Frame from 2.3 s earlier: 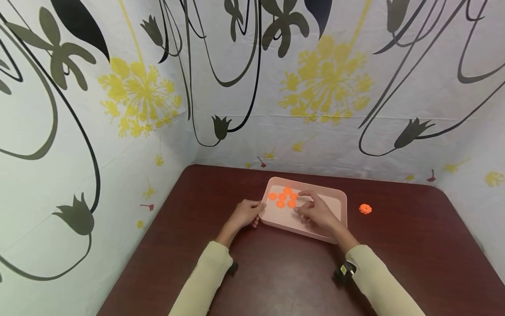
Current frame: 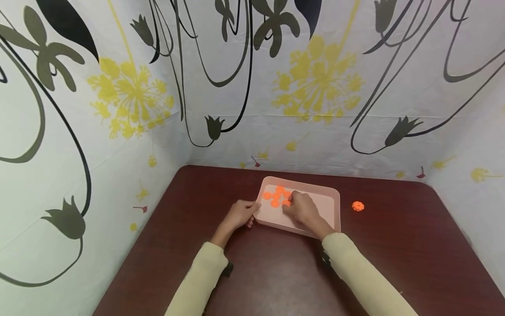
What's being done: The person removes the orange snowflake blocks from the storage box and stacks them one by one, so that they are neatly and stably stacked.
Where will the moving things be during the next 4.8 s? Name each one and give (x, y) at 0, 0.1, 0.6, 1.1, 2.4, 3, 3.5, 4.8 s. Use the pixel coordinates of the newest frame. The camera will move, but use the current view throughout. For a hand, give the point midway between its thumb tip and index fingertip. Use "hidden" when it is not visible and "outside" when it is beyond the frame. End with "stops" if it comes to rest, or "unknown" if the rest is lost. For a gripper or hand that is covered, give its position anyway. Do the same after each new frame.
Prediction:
orange snowflake block: (286, 203) (286, 203) (288, 203) (287, 206) (338, 199) (360, 204) stops
right hand: (291, 205) (292, 205) (292, 205) (295, 205) (346, 200) (369, 204) (366, 205) (365, 201)

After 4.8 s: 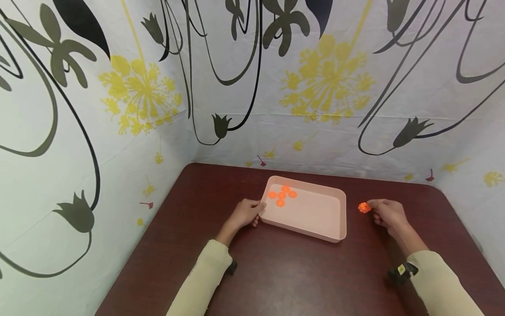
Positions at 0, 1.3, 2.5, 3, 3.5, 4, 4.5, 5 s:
orange snowflake block: (292, 194) (292, 194) (292, 194) (292, 193) (293, 193) (294, 193) (294, 191) (310, 196)
right hand: (372, 202) (313, 194) (296, 195) (296, 195) (297, 196) (298, 198) (297, 192) (313, 198)

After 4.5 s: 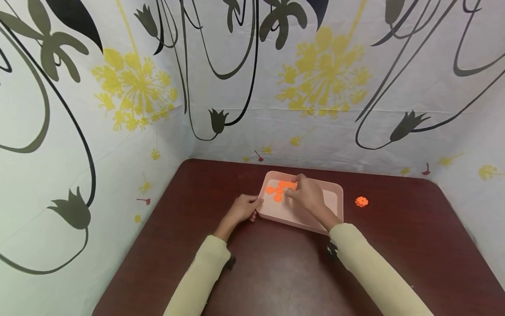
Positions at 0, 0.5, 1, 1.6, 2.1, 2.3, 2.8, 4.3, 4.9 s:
orange snowflake block: (292, 186) (307, 191) (325, 197) (350, 201) (363, 201) stops
right hand: (295, 187) (310, 193) (331, 199) (354, 203) (369, 204) (370, 203) (370, 202) (362, 191) (339, 184)

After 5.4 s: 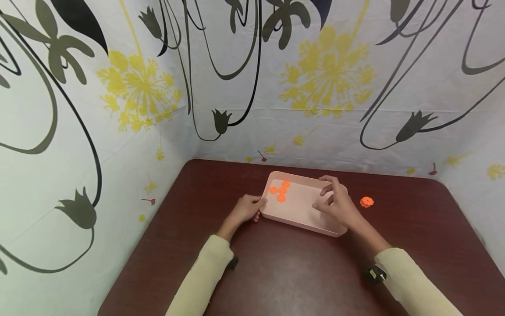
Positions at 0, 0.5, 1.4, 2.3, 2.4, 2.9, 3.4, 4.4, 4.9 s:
orange snowflake block: (281, 197) (281, 197) (281, 197) (281, 197) (281, 197) (281, 197) (282, 197) (290, 199) (308, 197)
right hand: (321, 192) (303, 195) (289, 200) (287, 199) (287, 199) (287, 201) (291, 204) (298, 203) (316, 202)

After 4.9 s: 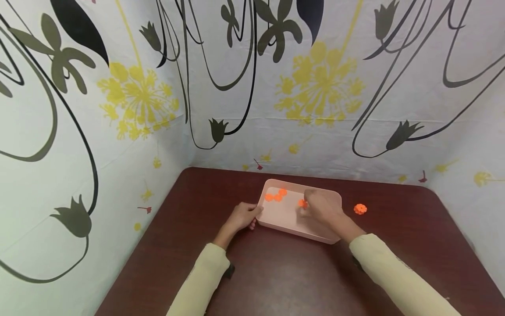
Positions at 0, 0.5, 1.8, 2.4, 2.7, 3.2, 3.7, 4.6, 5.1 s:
orange snowflake block: (303, 204) (326, 204) (361, 207) stops
right hand: (311, 208) (334, 210) (369, 212) (368, 212) (369, 212) (366, 206) (347, 195) (308, 193) (293, 196)

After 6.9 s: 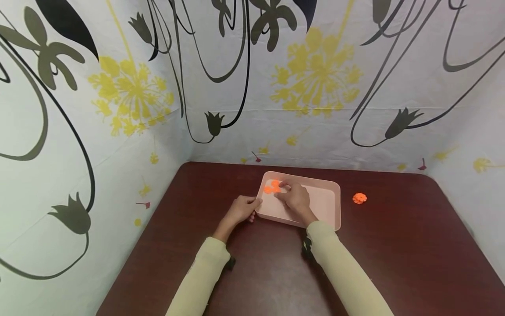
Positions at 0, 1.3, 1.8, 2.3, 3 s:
orange snowflake block: (276, 189) (279, 187) (280, 186) (300, 188) (344, 192)
right hand: (282, 190) (282, 190) (284, 188) (304, 191) (350, 194)

